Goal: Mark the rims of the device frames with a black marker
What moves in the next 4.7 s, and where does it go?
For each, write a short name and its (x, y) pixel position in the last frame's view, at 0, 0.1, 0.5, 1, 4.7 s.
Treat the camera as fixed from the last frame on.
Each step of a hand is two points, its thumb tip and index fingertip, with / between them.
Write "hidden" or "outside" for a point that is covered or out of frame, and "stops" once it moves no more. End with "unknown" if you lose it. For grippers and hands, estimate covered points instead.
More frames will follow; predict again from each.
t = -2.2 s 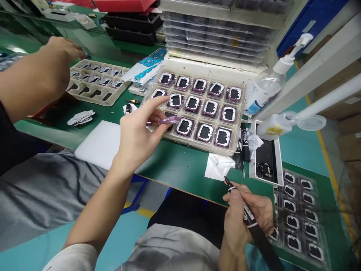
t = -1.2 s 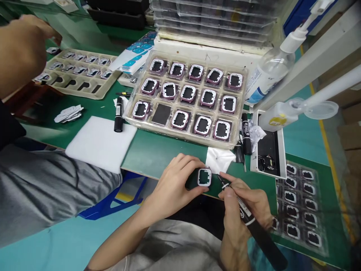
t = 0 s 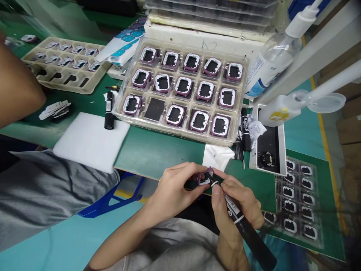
purple and white device frame: (205, 178) (205, 178) (205, 178) (205, 178) (155, 110)
purple and white device frame: (175, 114) (175, 114) (175, 114) (175, 114) (207, 176)
right hand: (216, 181)/(212, 194) (216, 181)/(211, 198) (217, 184)/(216, 195) (213, 188)/(215, 193) unknown

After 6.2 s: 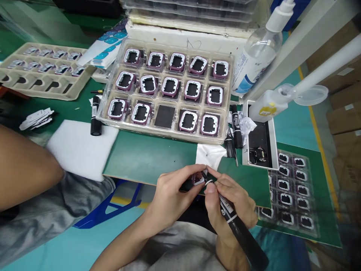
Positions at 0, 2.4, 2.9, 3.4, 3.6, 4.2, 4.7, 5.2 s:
black marker pen: (235, 224) hidden hidden hidden (240, 216) (238, 218) (236, 218) (246, 220)
purple and white device frame: (199, 178) (164, 116) stops
purple and white device frame: (188, 120) (192, 129) (201, 169) (202, 173) stops
left hand: (201, 182)/(206, 170) (192, 130)/(192, 132) (203, 180)/(205, 158) (204, 178)/(208, 166) (203, 178)/(208, 168) (204, 179)/(209, 168) (203, 178)/(207, 168) (205, 184)/(207, 165)

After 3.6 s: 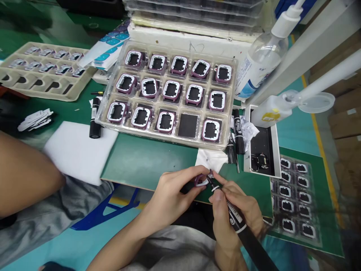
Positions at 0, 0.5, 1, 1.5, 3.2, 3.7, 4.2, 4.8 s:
black marker pen: (241, 228) (239, 230) (237, 230) (248, 234) (255, 242) (253, 240) (249, 236) (244, 232)
purple and white device frame: (203, 179) (203, 180) (203, 180) (203, 180) hidden (189, 126) stops
purple and white device frame: (212, 130) (212, 130) (212, 130) (212, 130) (214, 130) (188, 162) (205, 178) (206, 180)
left hand: (203, 185)/(208, 174) (204, 185)/(209, 174) (203, 184)/(208, 174) (205, 191)/(208, 171) (210, 134)/(213, 124) (195, 165)/(190, 152) (205, 186)/(212, 171) (203, 185)/(213, 173)
right hand: (213, 189)/(206, 199) (212, 188)/(209, 204) (209, 191)/(209, 196) (217, 191)/(211, 207) (233, 198)/(224, 205) (232, 198)/(220, 204) unknown

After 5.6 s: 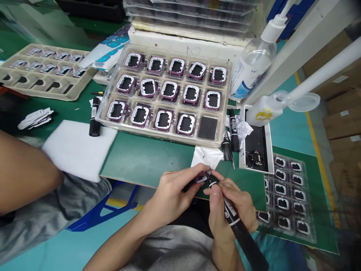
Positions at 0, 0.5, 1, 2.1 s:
black marker pen: (236, 224) (243, 223) (239, 227) (232, 225)
left hand: (199, 182)/(209, 168) (204, 187)/(207, 166) stops

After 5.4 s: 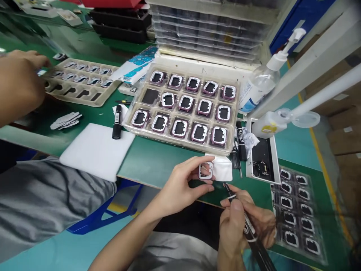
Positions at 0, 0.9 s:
black marker pen: (249, 232) (247, 223)
purple and white device frame: (206, 170) (210, 178)
left hand: (216, 188)/(217, 162) (211, 187)/(215, 174)
right hand: (222, 195)/(216, 202) (220, 187)/(217, 202)

